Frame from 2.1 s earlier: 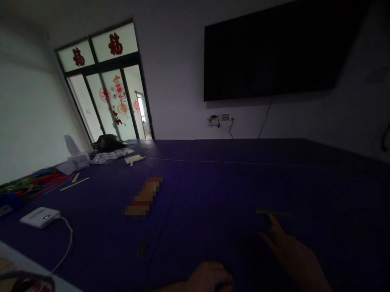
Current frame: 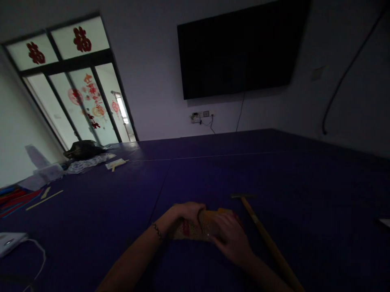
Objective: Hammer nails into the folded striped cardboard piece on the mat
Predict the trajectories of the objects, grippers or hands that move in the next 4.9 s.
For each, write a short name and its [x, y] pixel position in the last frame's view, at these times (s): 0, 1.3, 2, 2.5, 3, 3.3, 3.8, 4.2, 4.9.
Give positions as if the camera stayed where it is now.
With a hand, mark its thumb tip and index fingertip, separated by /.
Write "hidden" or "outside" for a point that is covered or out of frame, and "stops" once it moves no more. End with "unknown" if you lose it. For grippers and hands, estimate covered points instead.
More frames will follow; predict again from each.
folded cardboard piece with red stripes: [202, 225] [205, 226] [203, 225] [204, 224] [194, 226] [188, 225] [188, 228] [190, 227] [194, 225]
left hand: [201, 235]/[205, 216] [190, 243]/[197, 230] [192, 232]/[195, 226] [193, 234]/[193, 216] [193, 228]/[194, 228] [198, 246]/[198, 237] [201, 246]/[202, 228] [194, 240]/[196, 219] [202, 237]/[204, 220]
right hand: [214, 235]/[211, 222] [210, 244]/[203, 229] [212, 244]/[205, 233] [206, 247]/[204, 251] [197, 233]/[195, 218] [203, 230]/[191, 212] [206, 229]/[188, 215] [207, 230]/[190, 217] [212, 222]/[199, 214]

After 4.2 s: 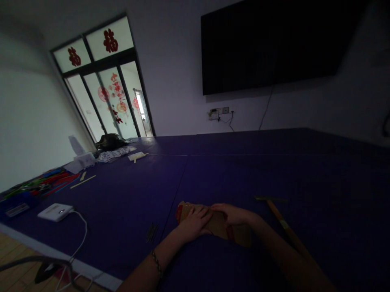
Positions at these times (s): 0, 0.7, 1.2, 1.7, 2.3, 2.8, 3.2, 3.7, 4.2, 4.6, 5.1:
small metal nail: hidden hidden hidden hidden hidden hidden [146, 221] [205, 203] [234, 214] stops
left hand: [214, 236]/[216, 216] [222, 234]/[224, 218] [219, 234]/[220, 216] [216, 224]/[217, 211] [143, 228]/[144, 231] [146, 231]/[147, 235] [146, 227]/[145, 231] [204, 205]/[204, 205] [234, 217]/[235, 217] [236, 219]/[237, 220] [234, 220]/[238, 220]
right hand: [227, 228]/[208, 213] [232, 222]/[217, 211] [225, 223]/[217, 210] [223, 229]/[216, 214] [215, 248]/[206, 237] [217, 246]/[208, 236] [216, 246]/[207, 236] [229, 222]/[235, 206] [230, 229]/[233, 208] [236, 241]/[233, 209] [236, 242]/[233, 210]

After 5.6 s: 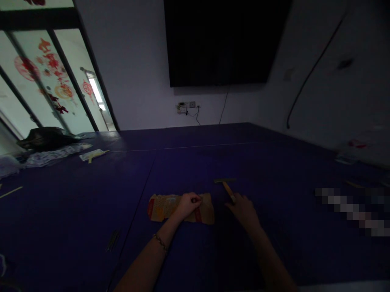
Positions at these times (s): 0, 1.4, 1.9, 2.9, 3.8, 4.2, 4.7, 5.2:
hammer with wooden handle: hidden [219, 223] [217, 226] [239, 191] [235, 194] [235, 194] [230, 197] [226, 199]
small metal nail: hidden hidden hidden hidden hidden [160, 199] [196, 196] [197, 199]
left hand: [200, 203]/[202, 204] [200, 203]/[203, 204] [200, 203]/[203, 205] [191, 204]/[191, 198] [110, 236]/[108, 241] [157, 199]/[159, 198] [196, 197]/[196, 199] [196, 200]/[197, 202]

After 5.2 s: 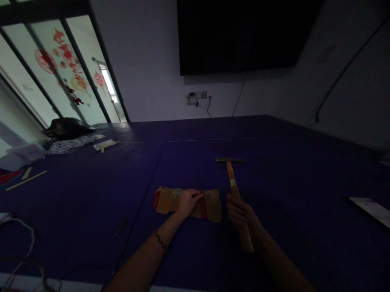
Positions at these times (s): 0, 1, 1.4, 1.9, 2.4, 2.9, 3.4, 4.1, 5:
hammer with wooden handle: [237, 200] [235, 201] [235, 200] [234, 200] [227, 210] [223, 222] [226, 217] [226, 215] [242, 196]
left hand: [203, 195]/[204, 197] [203, 196]/[204, 198] [205, 198]/[206, 200] [205, 199]/[206, 200] [207, 199]/[207, 200] [207, 198]/[207, 199] [207, 199]/[207, 200] [207, 200]/[206, 199] [195, 200]/[197, 198]
right hand: [230, 199]/[238, 208] [230, 200]/[233, 205] [229, 200]/[232, 205] [228, 200]/[231, 205] [222, 227]/[228, 232] [221, 240]/[228, 251] [223, 240]/[225, 247] [224, 237]/[227, 241] [237, 196]/[240, 204]

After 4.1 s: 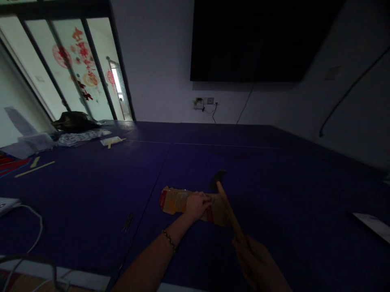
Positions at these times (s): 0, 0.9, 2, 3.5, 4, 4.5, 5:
hammer with wooden handle: [233, 219] [248, 203] [249, 202] [241, 204] [241, 204] [232, 218] [228, 227]
left hand: [212, 204]/[210, 203] [201, 202]/[202, 201] [124, 214]/[123, 219] [207, 201]/[207, 203] stops
right hand: [231, 241]/[233, 245] [243, 202]/[245, 211] [242, 202]/[247, 210] [237, 204]/[241, 213] [234, 205]/[237, 212] [227, 239]/[232, 249] [223, 244]/[228, 254]

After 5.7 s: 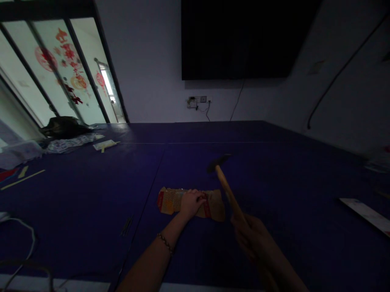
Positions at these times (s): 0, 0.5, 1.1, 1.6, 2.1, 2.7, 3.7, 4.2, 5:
hammer with wooden handle: [236, 207] [243, 196] [245, 194] [248, 194] [247, 195] [239, 197] [238, 199] [227, 213] [218, 225]
small metal nail: hidden hidden hidden [127, 220] [127, 207] [201, 192] [202, 197] stops
left hand: [206, 201]/[205, 199] [206, 201]/[203, 197] [122, 222]/[125, 223] [124, 224]/[125, 228] [128, 208]/[128, 212] [200, 193]/[203, 195] [202, 199]/[204, 202] stops
right hand: [229, 216]/[234, 225] [238, 196]/[240, 201] [239, 196]/[245, 203] [241, 195]/[247, 202] [241, 196]/[246, 203] [235, 197]/[239, 204] [234, 198]/[238, 204] [223, 229]/[228, 237] [216, 245]/[220, 252]

